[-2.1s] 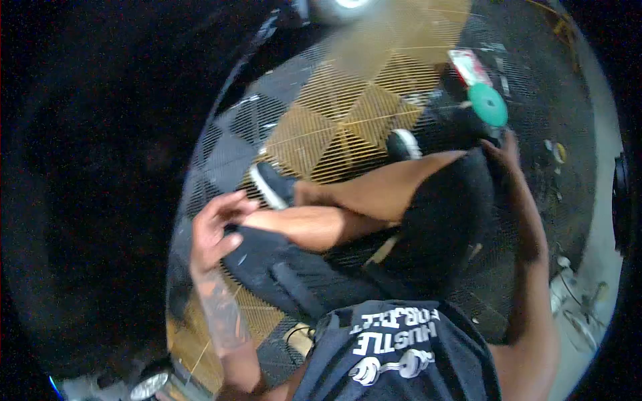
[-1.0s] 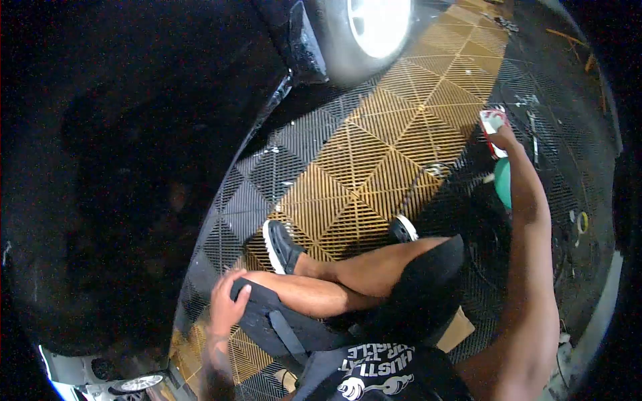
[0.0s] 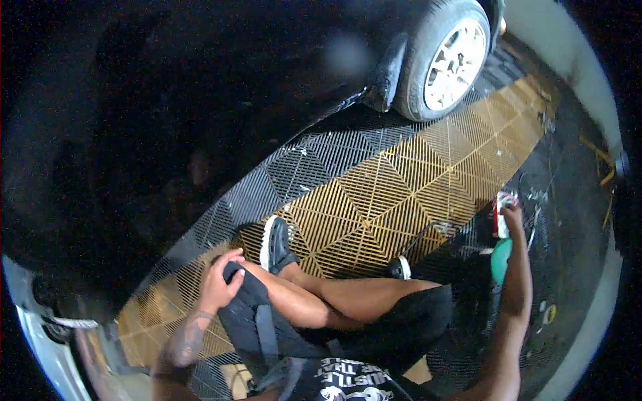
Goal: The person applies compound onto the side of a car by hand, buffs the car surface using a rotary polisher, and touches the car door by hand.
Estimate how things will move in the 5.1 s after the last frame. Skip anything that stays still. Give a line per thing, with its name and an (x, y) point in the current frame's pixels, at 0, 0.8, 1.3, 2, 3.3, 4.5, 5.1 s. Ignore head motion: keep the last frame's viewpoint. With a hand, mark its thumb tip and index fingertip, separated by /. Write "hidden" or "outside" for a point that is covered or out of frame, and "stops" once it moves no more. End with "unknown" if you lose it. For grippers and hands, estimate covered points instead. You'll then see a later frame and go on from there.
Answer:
left hand: (242, 273)/(239, 251) (240, 276)/(239, 257) (240, 276)/(240, 257) (239, 276)/(235, 261) (237, 274)/(235, 258) (241, 271)/(239, 258) (221, 373)/(208, 376)
right hand: (501, 210)/(501, 204) (350, 120)/(354, 99) (320, 146)/(321, 120) (208, 249)/(211, 216) (489, 207)/(493, 192) (423, 181)/(418, 165) (153, 325)/(148, 321)

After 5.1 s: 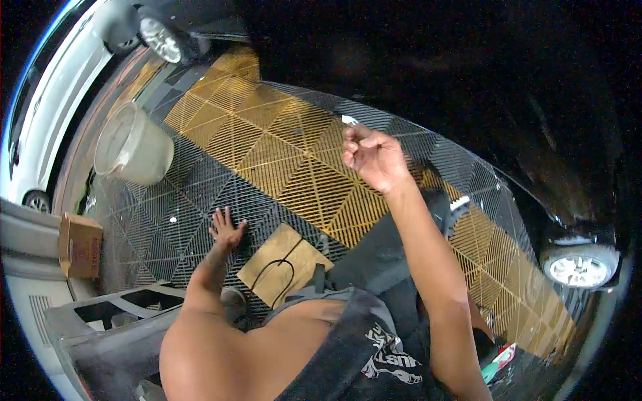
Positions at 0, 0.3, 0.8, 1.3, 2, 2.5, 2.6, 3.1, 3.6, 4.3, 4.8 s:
left hand: (247, 221)/(225, 207) (249, 224)/(226, 208) (248, 224)/(227, 207) (234, 217)/(227, 204) (380, 182)/(378, 172) (421, 196)/(416, 182) (422, 195)/(417, 180) (408, 190)/(399, 171) (421, 195)/(410, 182) (407, 187)/(399, 169) (415, 187)/(405, 181)
right hand: (366, 140)/(353, 127) (279, 106)/(272, 94) (413, 143)/(412, 128) (505, 198)/(508, 184) (496, 227)/(505, 209) (468, 374)/(489, 374) (467, 375)/(489, 373) (463, 381)/(476, 380) (469, 379)/(482, 381) (474, 377)/(486, 381) (467, 378)/(482, 378)

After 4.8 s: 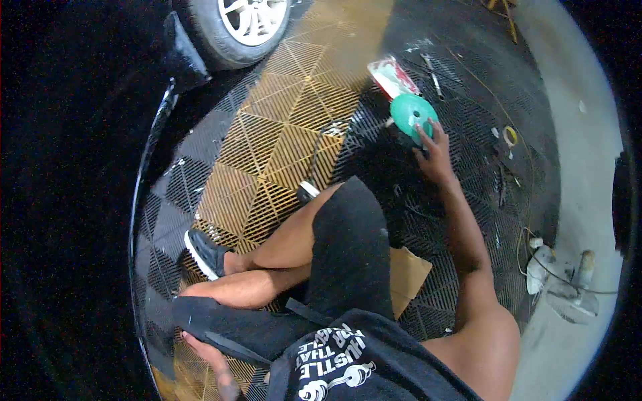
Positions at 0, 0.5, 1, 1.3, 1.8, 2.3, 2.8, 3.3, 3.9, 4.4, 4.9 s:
rotary polisher with green pad: (421, 148) (426, 150) (395, 126) (162, 211) (167, 199) (212, 165) (200, 164) (193, 181) (201, 151) (195, 182) (199, 160)
left hand: (181, 333)/(186, 324) (184, 331)/(186, 324) (242, 286)/(217, 251) (195, 250)/(209, 175) (167, 236)/(197, 181) (233, 146)/(224, 151) (213, 150)/(188, 154) (206, 165)/(192, 172) (218, 136)/(183, 141) (208, 166)/(196, 171) (209, 146)/(199, 153)
right hand: (417, 150)/(416, 127) (427, 165)/(439, 148) (394, 160)/(398, 118) (226, 207)/(184, 191) (220, 309)/(210, 263) (198, 215)/(192, 214) (189, 205)/(185, 208) (186, 228)/(186, 235) (192, 197)/(190, 204) (193, 239)/(193, 238) (189, 212)/(187, 213)

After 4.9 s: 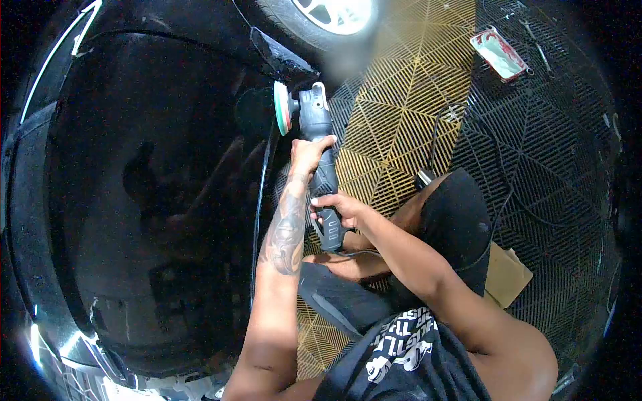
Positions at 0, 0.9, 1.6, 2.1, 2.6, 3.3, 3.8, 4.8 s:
rotary polisher with green pad: (320, 155) (315, 182) (316, 195) (319, 167) (312, 200) (316, 179) (315, 180) (317, 173)
left hand: (329, 140)/(321, 146) (327, 164)/(324, 172) (328, 177)/(323, 181) (331, 148)/(327, 154) (324, 181)/(318, 187) (328, 160)/(321, 169) (326, 161)/(314, 169) (328, 154)/(317, 163)
right hand: (312, 202)/(311, 202) (306, 228)/(304, 228) (309, 243)/(312, 241) (310, 215)/(312, 213) (303, 249)/(306, 248) (307, 228)/(309, 228) (304, 227)/(307, 229) (310, 223)/(309, 222)

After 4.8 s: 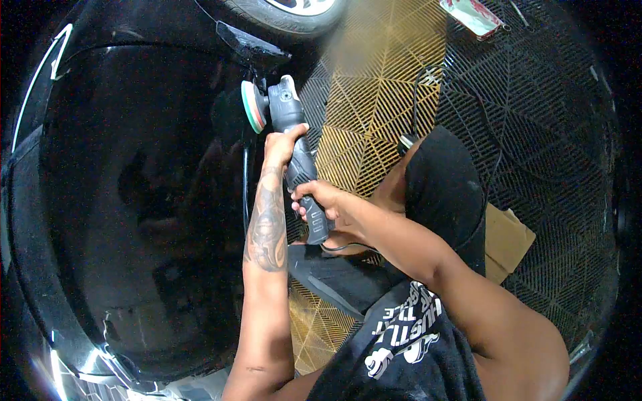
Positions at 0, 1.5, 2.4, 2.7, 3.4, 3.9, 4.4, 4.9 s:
rotary polisher with green pad: (296, 148) (303, 161) (307, 175) (303, 155) (301, 214) (299, 197) (296, 160) (298, 192)
left hand: (304, 129)/(297, 140) (311, 138)/(304, 148) (313, 153)/(308, 158) (310, 131)/(304, 137) (309, 194)/(304, 193) (308, 179)/(304, 181) (305, 139)/(300, 149) (305, 173)/(299, 178)
right hand: (293, 197)/(293, 197) (303, 209)/(303, 210) (310, 225)/(309, 224) (306, 201)/(305, 200) (304, 264)/(305, 265) (300, 248)/(300, 249) (295, 209)/(295, 211) (298, 243)/(298, 245)

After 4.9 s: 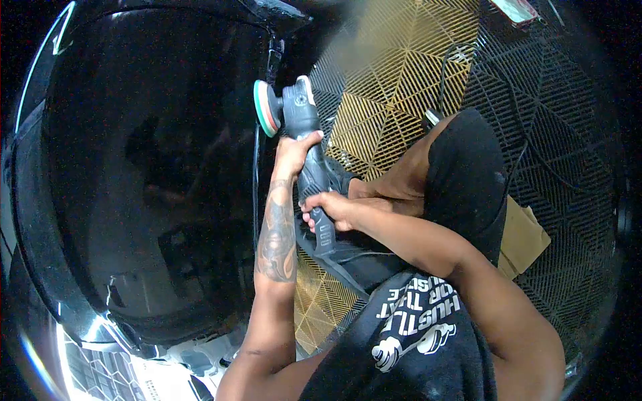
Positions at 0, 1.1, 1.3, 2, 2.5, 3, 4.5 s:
rotary polisher with green pad: (309, 154) (307, 196) (306, 206) (306, 153) (304, 115) (306, 120) (305, 178)
left hand: (318, 135)/(313, 140) (315, 177)/(312, 179) (316, 187)/(312, 187) (315, 135)/(313, 141) (316, 93)/(312, 104) (317, 98)/(312, 113) (314, 161)/(312, 160)
right hand: (303, 207)/(303, 209) (303, 246)/(304, 248) (305, 256)/(306, 258) (298, 206)/(298, 209) (293, 165)/(294, 167) (294, 169)/(294, 170) (300, 233)/(302, 233)

